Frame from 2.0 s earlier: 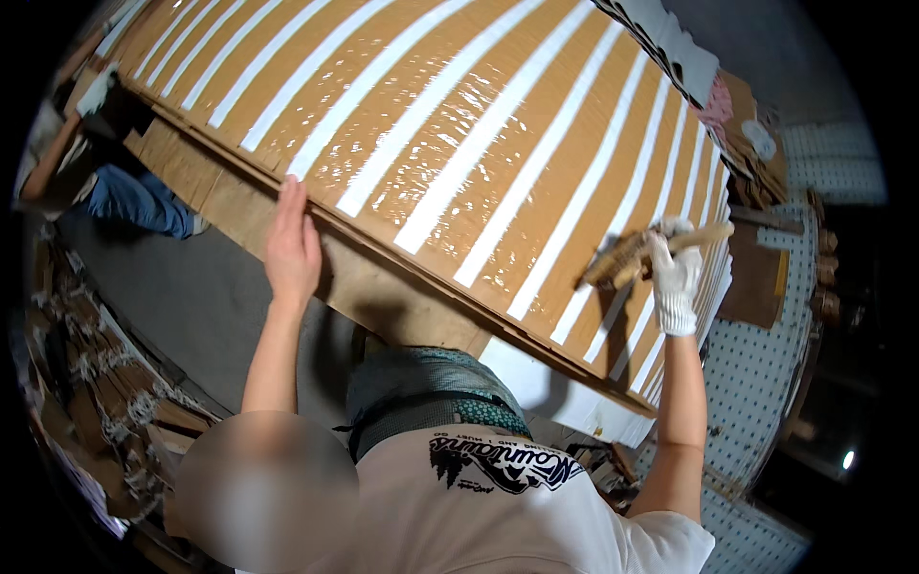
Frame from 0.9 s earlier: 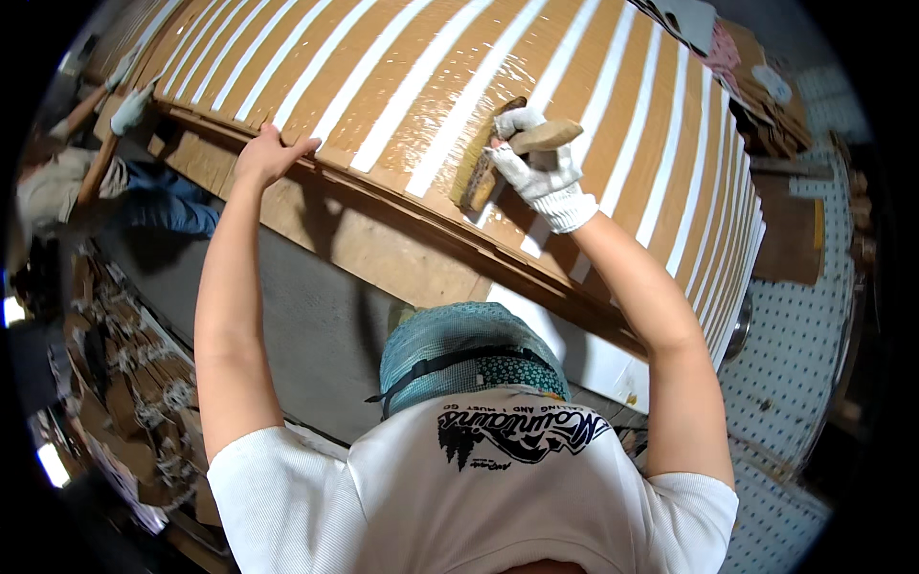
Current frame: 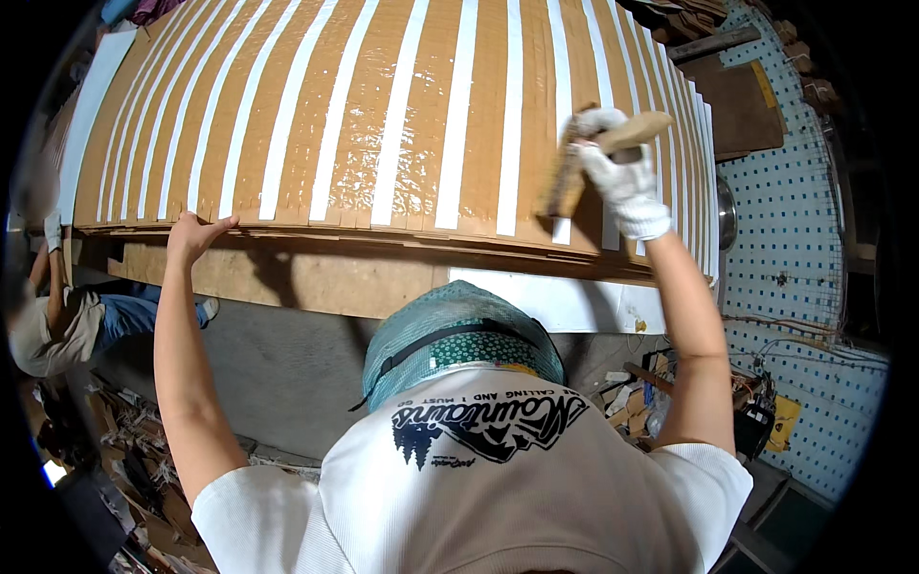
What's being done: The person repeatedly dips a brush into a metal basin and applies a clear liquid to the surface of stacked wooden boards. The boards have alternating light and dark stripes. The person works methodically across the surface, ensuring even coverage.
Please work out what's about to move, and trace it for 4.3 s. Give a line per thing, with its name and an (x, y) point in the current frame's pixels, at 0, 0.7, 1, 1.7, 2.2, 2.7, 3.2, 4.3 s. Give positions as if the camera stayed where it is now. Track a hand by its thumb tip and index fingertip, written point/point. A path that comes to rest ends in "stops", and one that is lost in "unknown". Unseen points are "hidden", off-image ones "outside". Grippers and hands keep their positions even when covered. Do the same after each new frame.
wide wooden-handled brush: (582, 155) (347, 69) (211, 128) outside outside outside (474, 17) (545, 110)
left hand: (233, 223)/(199, 229) (242, 235)/(194, 219) (241, 241)/(191, 225) (234, 259)/(185, 243) (230, 257)/(182, 239) (245, 238)/(195, 221) (247, 231)/(192, 221) (244, 228)/(194, 221)
right hand: (576, 150)/(581, 132) (355, 91)/(334, 64) (239, 133)/(233, 119) outside outside outside (465, 19)/(477, 9) (523, 106)/(538, 116)

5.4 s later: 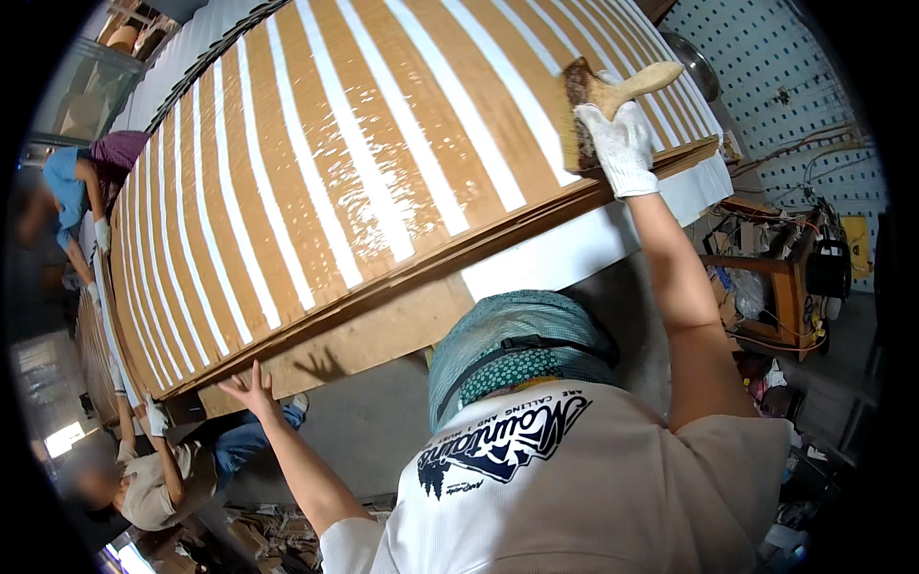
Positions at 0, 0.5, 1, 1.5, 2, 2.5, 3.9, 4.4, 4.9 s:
wide wooden-handled brush: (592, 103) (621, 105) (690, 165) (748, 241) (755, 192) (709, 82) (705, 96) (678, 29) (576, 28)
left hand: (257, 367)/(224, 380) (383, 429)/(387, 439) (493, 376)/(503, 404) (585, 377)/(590, 389) (656, 193)/(653, 199) (624, 138)/(621, 137) (638, 137)/(633, 133) (658, 127)/(650, 121) (552, 227)/(539, 197)
right hand: (580, 112)/(598, 100) (625, 101)/(623, 89) (709, 154)/(687, 143) (762, 227)/(745, 217) (768, 186)/(757, 181) (711, 79)/(711, 78) (718, 95)/(712, 97) (691, 19)/(686, 23) (591, 13)/(572, 5)

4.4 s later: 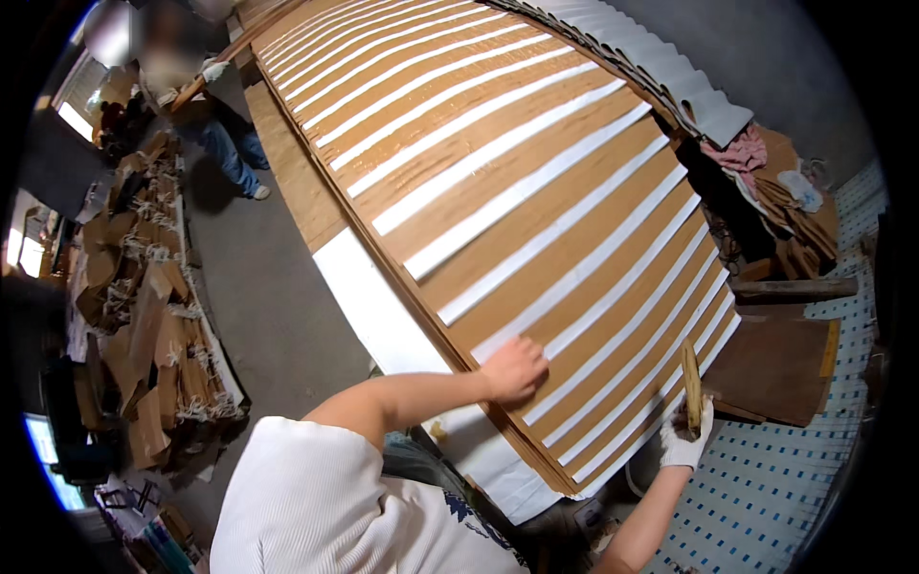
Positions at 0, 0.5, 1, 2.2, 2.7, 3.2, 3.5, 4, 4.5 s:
wide wooden-handled brush: (692, 390) (554, 201) (459, 128) (446, 136) (391, 148) (382, 195) (396, 174) (394, 209) (588, 111)
left hand: (534, 381)/(536, 368) (348, 233)/(363, 210) (326, 229)/(356, 208) (323, 233)/(349, 222) (321, 199)/(335, 172) (320, 195)/(336, 170) (317, 198)/(334, 176) (331, 230)/(361, 218) (317, 247)/(342, 244)
right hand: (715, 400)/(706, 398) (569, 197)/(584, 191) (473, 138)/(483, 130) (463, 141)/(461, 125) (410, 163)/(405, 141) (397, 201)/(398, 181) (392, 188)/(406, 182) (402, 207)/(424, 196) (591, 125)/(611, 130)

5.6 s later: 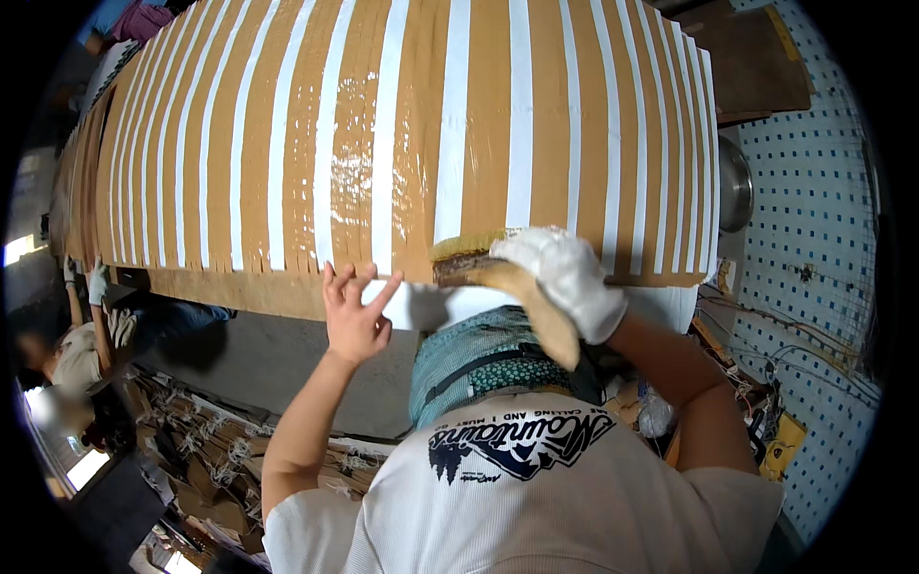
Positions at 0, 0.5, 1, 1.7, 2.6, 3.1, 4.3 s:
wide wooden-handled brush: (491, 271) (461, 284) (447, 218) outside outside outside (345, 146)
left hand: (378, 318)/(399, 277) (373, 314)/(397, 271) (374, 320)/(397, 273) (386, 345)/(401, 306) (386, 344)/(404, 304) (395, 339)/(410, 304) (402, 321)/(417, 281)
right hand: (517, 253)/(500, 242) (483, 273)/(475, 261) (478, 233)/(482, 220) outside outside outside (390, 138)/(343, 127)

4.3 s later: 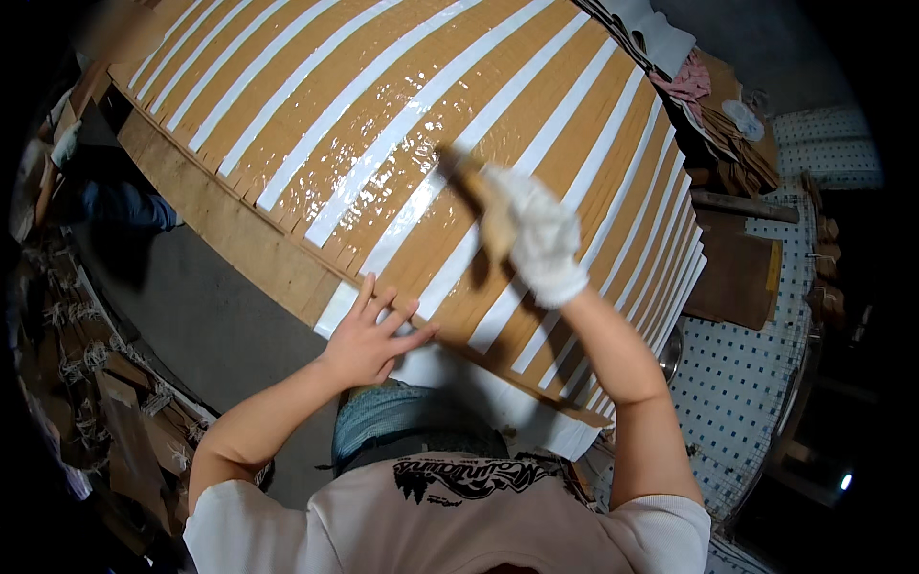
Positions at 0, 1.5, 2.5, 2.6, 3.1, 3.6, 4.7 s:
wide wooden-handled brush: (477, 187) (518, 313) (515, 138) (611, 127) (570, 52) (561, 6) (655, 70)
left hand: (391, 357)/(436, 332) (359, 266)/(301, 230) (303, 294)/(341, 268) (305, 295)/(345, 270) (287, 309)/(325, 284) (278, 317)/(313, 285) (269, 332)/(291, 296)
right hand: (515, 210)/(495, 173) (532, 338)/(530, 325) (507, 146)/(533, 164) (599, 134)/(614, 157) (563, 59)/(581, 74) (555, 10)/(564, 20) (654, 78)/(666, 88)

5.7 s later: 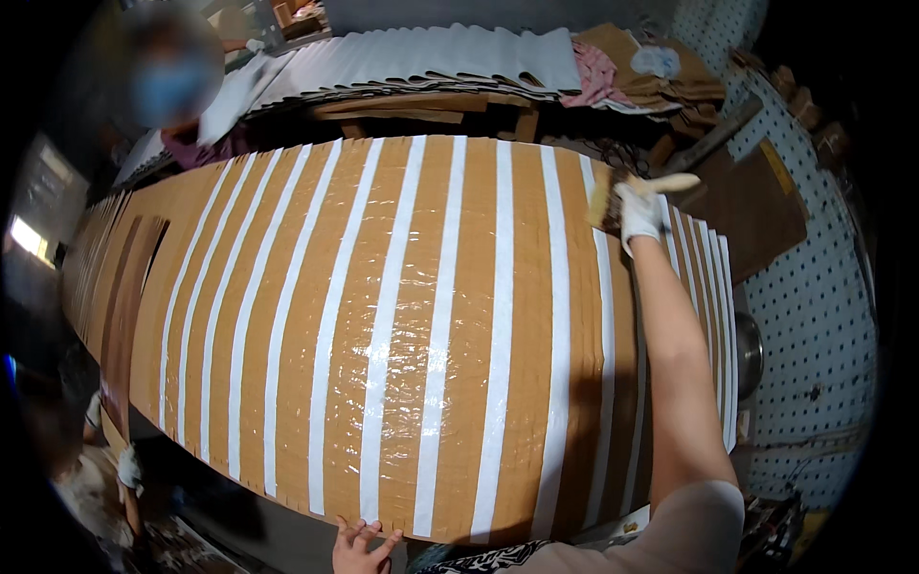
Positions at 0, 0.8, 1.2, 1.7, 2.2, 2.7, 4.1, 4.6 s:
wide wooden-handled brush: (617, 198) (535, 218) (522, 239) (442, 276) (520, 338) (501, 362) (499, 475) (457, 481)
left hand: (386, 557)/(398, 531) (391, 552)/(405, 532) (399, 550)/(410, 530) (394, 546)/(407, 528) (397, 542)/(408, 526) (396, 536)/(407, 523) (376, 548)/(367, 528) (333, 522)/(319, 500)
right hand: (623, 184)/(630, 178) (532, 215)/(538, 214) (516, 240)/(520, 244) (427, 287)/(451, 282) (511, 334)/(514, 337) (491, 372)/(506, 354) (493, 480)/(507, 456) (449, 493)/(463, 472)

